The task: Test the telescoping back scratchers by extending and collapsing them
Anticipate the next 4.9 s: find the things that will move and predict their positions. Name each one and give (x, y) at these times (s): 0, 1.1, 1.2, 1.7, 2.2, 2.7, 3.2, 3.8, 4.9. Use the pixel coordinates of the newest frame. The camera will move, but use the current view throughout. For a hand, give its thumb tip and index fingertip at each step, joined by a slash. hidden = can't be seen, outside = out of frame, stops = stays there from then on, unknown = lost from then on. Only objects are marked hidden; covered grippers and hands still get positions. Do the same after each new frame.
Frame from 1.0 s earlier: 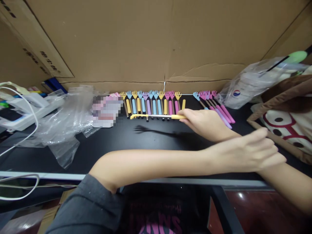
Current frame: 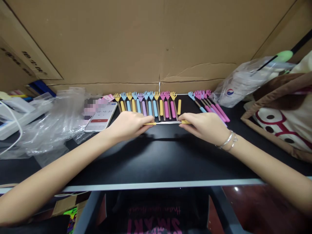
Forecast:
yellow telescoping back scratcher: (172, 122) (169, 108) (169, 108) (168, 109) (166, 111) (169, 115) (169, 115) (168, 117) (171, 123)
left hand: (151, 123)/(147, 123) (111, 110)/(107, 113) (107, 109)/(106, 112) (96, 109)/(97, 115) (99, 112)/(98, 111) (102, 114)/(101, 117) (106, 116)/(98, 118) (104, 117)/(96, 121) (137, 121)/(136, 125)
right hand: (181, 124)/(183, 122) (218, 110)/(220, 106) (220, 110)/(223, 106) (231, 112)/(233, 108) (230, 114)/(229, 111) (229, 116)/(236, 118) (231, 117)/(240, 119) (230, 116)/(239, 118) (189, 122)/(195, 126)

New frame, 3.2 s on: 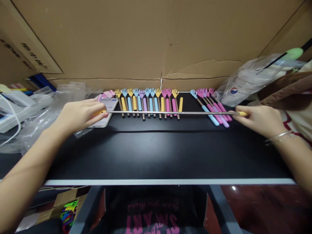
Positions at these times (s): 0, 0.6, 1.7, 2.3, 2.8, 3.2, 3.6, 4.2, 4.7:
yellow telescoping back scratcher: (171, 112) (170, 114) (172, 121) (174, 121) (171, 113) (169, 111) (172, 115) (176, 111) (171, 109)
left hand: (106, 112)/(98, 114) (104, 113)/(96, 116) (137, 118)/(136, 122) (148, 121)/(142, 123) (96, 109)/(92, 114) (98, 109)/(94, 113) (147, 115)/(138, 117) (138, 109)/(129, 113) (99, 103)/(91, 109)
right hand: (234, 117)/(243, 118) (233, 116)/(242, 118) (191, 121)/(197, 124) (191, 119)/(196, 122) (239, 113)/(249, 115) (238, 112)/(246, 115) (193, 116)/(195, 118) (209, 114)/(218, 117) (239, 114)/(251, 115)

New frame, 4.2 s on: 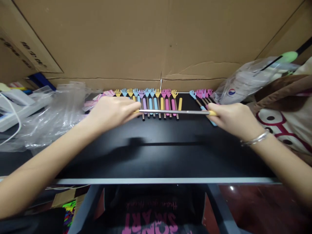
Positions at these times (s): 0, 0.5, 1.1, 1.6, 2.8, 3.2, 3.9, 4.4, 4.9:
yellow telescoping back scratcher: (175, 112) (171, 109) (172, 115) (172, 122) (169, 107) (170, 110) (176, 116) (172, 126) (176, 109)
left hand: (138, 110)/(129, 113) (99, 103)/(92, 109) (118, 112)/(110, 116) (149, 122)/(141, 124) (102, 104)/(94, 107) (104, 106)/(96, 107) (144, 116)/(136, 119) (163, 125)/(154, 126) (136, 108)/(125, 111)
right hand: (207, 115)/(216, 118) (237, 115)/(247, 116) (219, 116)/(228, 119) (185, 120)/(188, 122) (225, 110)/(240, 114) (229, 112)/(239, 115) (191, 117)/(196, 118) (173, 125)/(176, 124) (202, 111)/(212, 115)

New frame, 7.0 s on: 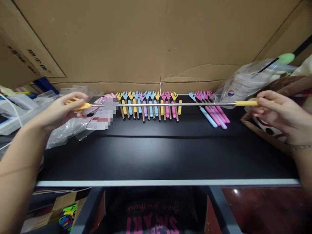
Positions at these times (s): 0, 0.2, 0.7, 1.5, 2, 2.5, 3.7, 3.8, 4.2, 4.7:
yellow telescoping back scratcher: (163, 105) (166, 104) (162, 108) (164, 111) (170, 113) (168, 114) (171, 117) stops
left hand: (88, 103)/(87, 99) (85, 99)/(84, 96) (82, 103)/(73, 97) (101, 105)/(93, 96) (123, 106)/(123, 95) (130, 115)/(126, 105) (152, 115)/(145, 109) (151, 115)/(146, 110) (150, 116)/(147, 115) (150, 118)/(146, 115)
right hand: (253, 103)/(258, 100) (251, 100)/(258, 98) (247, 107)/(256, 99) (231, 109)/(237, 103) (220, 110)/(221, 104) (218, 107)/(221, 100) (197, 117)/(196, 114) (197, 117)/(198, 113) (195, 116)/(196, 118) (194, 119)/(194, 118)

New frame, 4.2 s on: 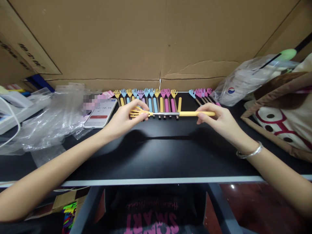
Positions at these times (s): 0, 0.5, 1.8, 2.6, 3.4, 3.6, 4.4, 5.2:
yellow telescoping back scratcher: (172, 114) (171, 115) (170, 120) (172, 117) (170, 112) (171, 111) (169, 111) (169, 109)
left hand: (149, 114)/(146, 112) (149, 116)/(145, 113) (157, 120)/(150, 120) (141, 117)/(133, 118) (114, 113)/(110, 114) (111, 112)/(105, 114) (104, 111)/(97, 110) (100, 108)/(96, 108)
right hand: (196, 114)/(197, 115) (195, 116)/(194, 116) (171, 121)/(179, 122) (188, 118)/(199, 120) (216, 114)/(229, 115) (224, 114)/(236, 115) (227, 112)/(240, 115) (232, 110)/(240, 111)

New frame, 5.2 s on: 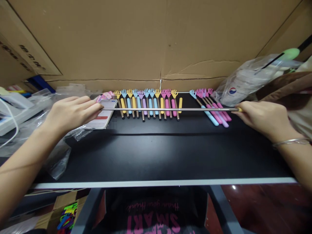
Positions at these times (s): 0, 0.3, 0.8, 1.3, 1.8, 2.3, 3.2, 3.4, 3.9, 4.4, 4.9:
yellow telescoping back scratcher: (170, 109) (169, 111) (168, 116) (170, 118) (172, 119) (173, 115) (170, 124) (169, 128) (170, 125) (171, 122) (171, 120)
left hand: (100, 109)/(96, 109) (100, 109)/(96, 112) (119, 113)/(110, 115) (133, 116)/(124, 118) (142, 119)/(133, 121) (135, 115)/(132, 113) (145, 126)/(141, 125) (150, 130)/(146, 129) (153, 126)/(147, 125) (158, 121)/(152, 123) (156, 119)/(149, 122)
right hand: (234, 110)/(242, 112) (232, 112)/(239, 114) (212, 117)/(223, 121) (200, 120)/(208, 122) (195, 121)/(202, 123) (205, 118)/(209, 117) (189, 127)/(196, 126) (178, 131)/(186, 130) (178, 127)/(183, 128) (176, 122)/(178, 123) (174, 121)/(180, 122)

